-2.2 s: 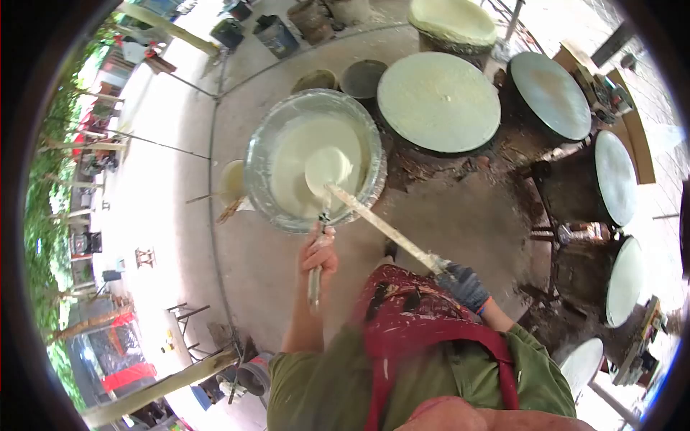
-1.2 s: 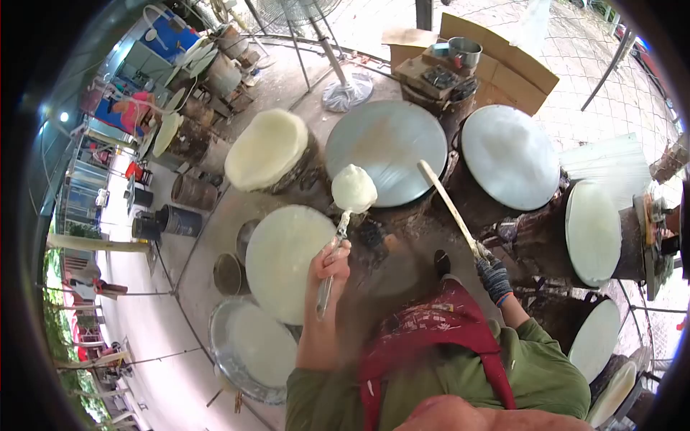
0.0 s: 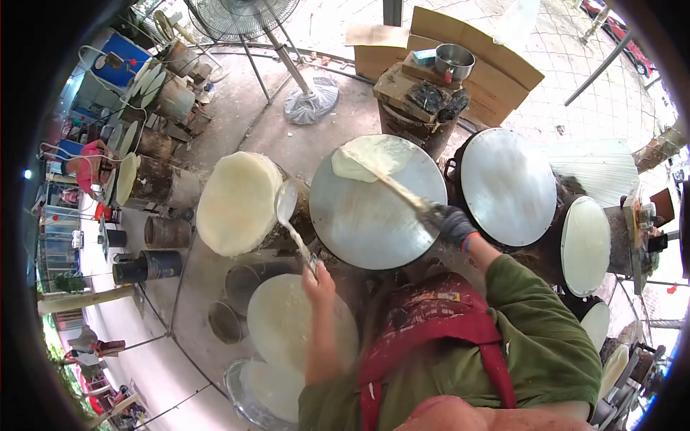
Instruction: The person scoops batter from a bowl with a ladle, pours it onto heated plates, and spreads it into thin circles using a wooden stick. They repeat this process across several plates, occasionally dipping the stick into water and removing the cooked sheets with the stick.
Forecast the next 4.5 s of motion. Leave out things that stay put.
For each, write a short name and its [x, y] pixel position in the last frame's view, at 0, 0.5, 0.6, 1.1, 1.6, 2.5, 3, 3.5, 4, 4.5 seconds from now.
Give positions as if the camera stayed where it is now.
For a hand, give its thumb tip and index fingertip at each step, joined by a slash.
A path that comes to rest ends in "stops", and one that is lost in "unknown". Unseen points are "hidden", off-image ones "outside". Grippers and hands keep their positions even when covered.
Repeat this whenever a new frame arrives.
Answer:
metal ladle: [299, 239] [305, 287] [310, 290] [328, 300] [332, 306] [370, 290] [293, 328] [311, 347] [363, 339] [366, 325]
wooden spreading stick: [401, 191] [413, 168] [398, 184] [386, 195] [396, 174] [418, 220] [357, 269] [402, 271] [442, 226] [429, 181]
left hand: [319, 264]/[319, 265] [328, 304]/[331, 308] [332, 306]/[336, 310] [350, 308]/[357, 311] [352, 313]/[358, 318] [378, 315]/[369, 319] [315, 348]/[318, 349] [334, 361]/[338, 359] [385, 347]/[390, 346] [390, 336]/[390, 334]
right hand: [427, 213]/[426, 209] [437, 183]/[433, 187] [423, 199]/[420, 199] [425, 197]/[421, 197] [423, 170]/[421, 173] [464, 213]/[459, 215] [362, 280]/[361, 276] [417, 282]/[418, 276] [459, 237]/[459, 234] [445, 190]/[445, 187]

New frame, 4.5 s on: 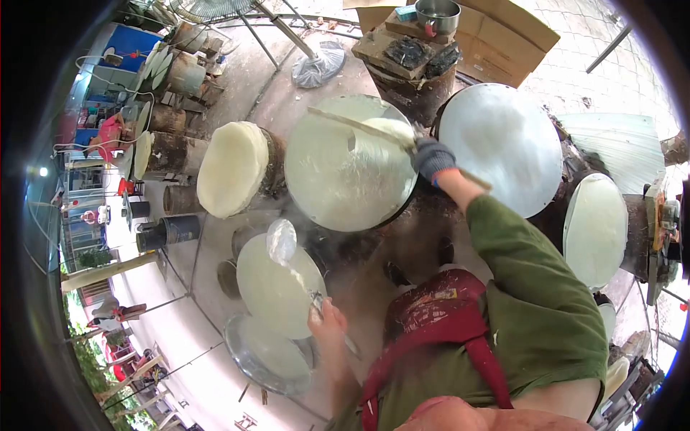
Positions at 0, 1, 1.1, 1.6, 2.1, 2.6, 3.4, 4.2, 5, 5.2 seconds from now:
metal ladle: [304, 287] [333, 159] [337, 161] [342, 215] [453, 146] [533, 141] [416, 130] [433, 173] [448, 152] [448, 193]
wooden spreading stick: [397, 140] [417, 179] [425, 175] [367, 211] [509, 185] [556, 188] [541, 170] [529, 145] [527, 145] [526, 181]
left hand: [326, 301]/[330, 298] [339, 160]/[344, 169] [342, 168]/[347, 177] [340, 210]/[348, 212] [441, 159]/[462, 171] [540, 153]/[534, 155] [418, 164]/[416, 168] [445, 204]/[441, 208] [447, 177]/[438, 178] [442, 220]/[435, 219]
right hand: [415, 150]/[418, 147] [443, 203]/[438, 201] [434, 211]/[432, 209] [387, 237]/[388, 238] [509, 227]/[510, 215] [551, 215]/[553, 207] [540, 192]/[536, 194] [553, 175]/[548, 173] [555, 162]/[551, 162] [557, 201]/[553, 200]

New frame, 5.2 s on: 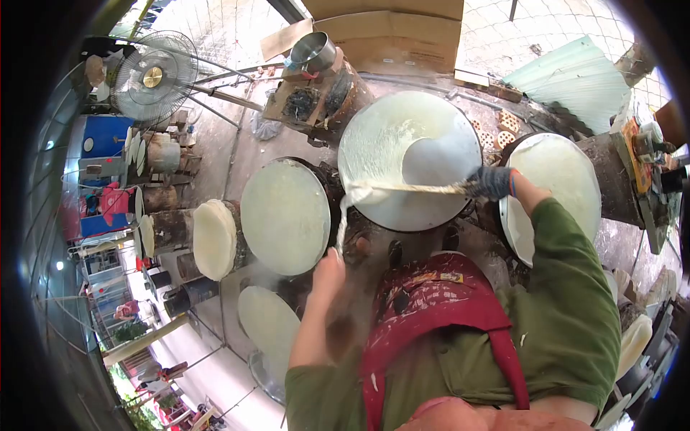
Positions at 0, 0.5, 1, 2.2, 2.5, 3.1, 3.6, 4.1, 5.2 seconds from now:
metal ladle: [342, 232] [297, 238] [297, 264] [342, 266] [343, 266] [366, 234] [392, 196] [346, 214] [549, 284]
wooden spreading stick: [426, 189] [365, 218] [389, 235] [465, 129] [471, 171] [468, 191] [436, 226] [431, 232] [557, 336]
left hand: [341, 257]/[336, 257] [307, 271]/[306, 271] [305, 288]/[307, 289] [357, 296]/[357, 298] [357, 292]/[360, 292] [378, 253]/[380, 259] [397, 206]/[397, 211] [339, 221]/[341, 224] [529, 292]/[539, 306]
right hand: [468, 196]/[467, 195] [374, 235]/[373, 233] [397, 250]/[400, 248] [467, 135]/[473, 137] [466, 202]/[469, 200] [483, 215]/[478, 217] [440, 262]/[443, 250] [416, 254]/[423, 237] [559, 350]/[568, 342]

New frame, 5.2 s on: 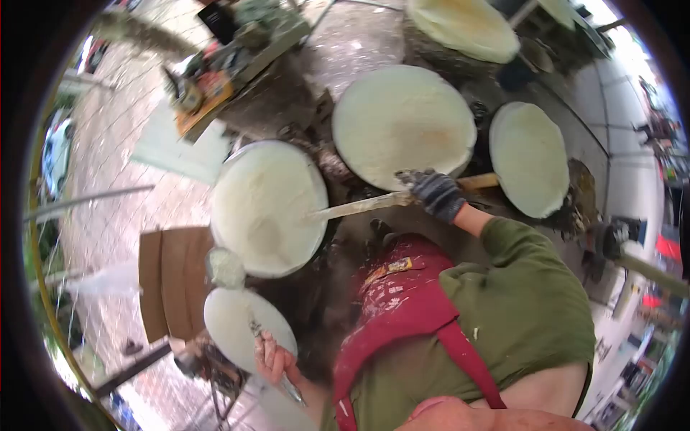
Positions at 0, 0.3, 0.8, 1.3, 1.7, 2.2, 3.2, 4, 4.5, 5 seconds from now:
metal ladle: [251, 323] [250, 299] [279, 276] [431, 222] [503, 228] [490, 275] [457, 329] [483, 390] [490, 420] [485, 397]
wooden spreading stick: [394, 199] [409, 174] [511, 81] [530, 205] [547, 194] [515, 108] outside [462, 70] [468, 387] [474, 388]
thin round cooked sheet: [403, 127] [403, 127] [473, 62] [470, 25] [470, 25] [470, 25] [470, 25] hidden hidden hidden
thin round cooked sheet: [528, 158] [528, 158] [528, 158] [528, 158] [528, 158] [528, 158] outside [463, 21] stops
left hand: [254, 349]/[265, 339] [250, 324]/[262, 318] [274, 293]/[289, 287] [423, 249]/[441, 241] [502, 259]/[514, 247] [494, 305]/[506, 291] [464, 344]/[471, 331] [496, 393]/[500, 386] [494, 416]/[496, 412] [488, 396]/[494, 392]
right hand: [417, 187]/[407, 175] [431, 162]/[421, 150] [576, 97]/[580, 90] [550, 207]/[546, 194] [567, 195]/[566, 189] [533, 114]/[526, 102] outside [492, 86]/[490, 79] [491, 374]/[478, 375] [496, 381]/[485, 380]

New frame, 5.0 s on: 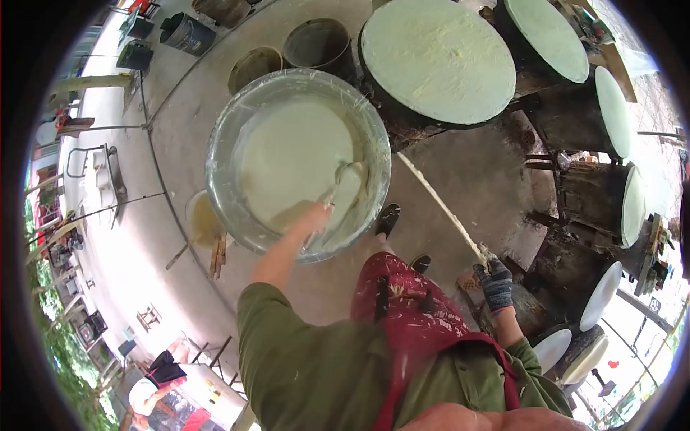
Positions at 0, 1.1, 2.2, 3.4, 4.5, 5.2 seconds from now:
metal ladle: [332, 199] [268, 257] [633, 342] [636, 274] stops
wooden spreading stick: [453, 219] [514, 248] [589, 346] [596, 315] stops
left hand: [332, 207]/[327, 218] [299, 287]/[324, 281] [634, 340]/[628, 344] [632, 273]/[632, 272] [633, 280]/[633, 280] [631, 278]/[631, 278]
right hand: [475, 270]/[483, 251] [507, 300]/[514, 283] [578, 349]/[579, 347] [595, 316]/[590, 314] [592, 329]/[590, 327] [589, 327]/[589, 325]

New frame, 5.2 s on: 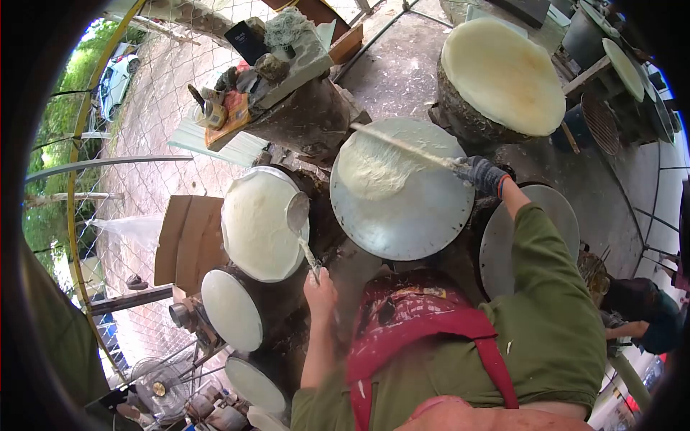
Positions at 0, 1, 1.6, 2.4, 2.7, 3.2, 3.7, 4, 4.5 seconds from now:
metal ladle: [310, 256] [325, 246] [270, 267] [299, 304] [321, 308] [335, 300] [351, 288] [387, 196] [366, 230]
wooden spreading stick: [423, 154] [413, 206] [348, 248] [424, 263] [461, 240] [456, 175] [453, 241] [460, 256] [426, 257]
left hand: [324, 269]/[327, 277] [326, 268]/[318, 268] [282, 294]/[284, 297] [313, 324]/[314, 328] [336, 329]/[335, 333] [344, 326]/[347, 331] [359, 305]/[362, 312] [390, 203]/[390, 213] [372, 231]/[376, 240]
right hand: [456, 188]/[452, 181] [452, 216]/[449, 212] [354, 262]/[356, 261] [428, 274]/[433, 270] [458, 252]/[463, 248] [462, 186]/[466, 181] [460, 262]/[457, 261] [460, 265]/[462, 256] [424, 275]/[420, 274]

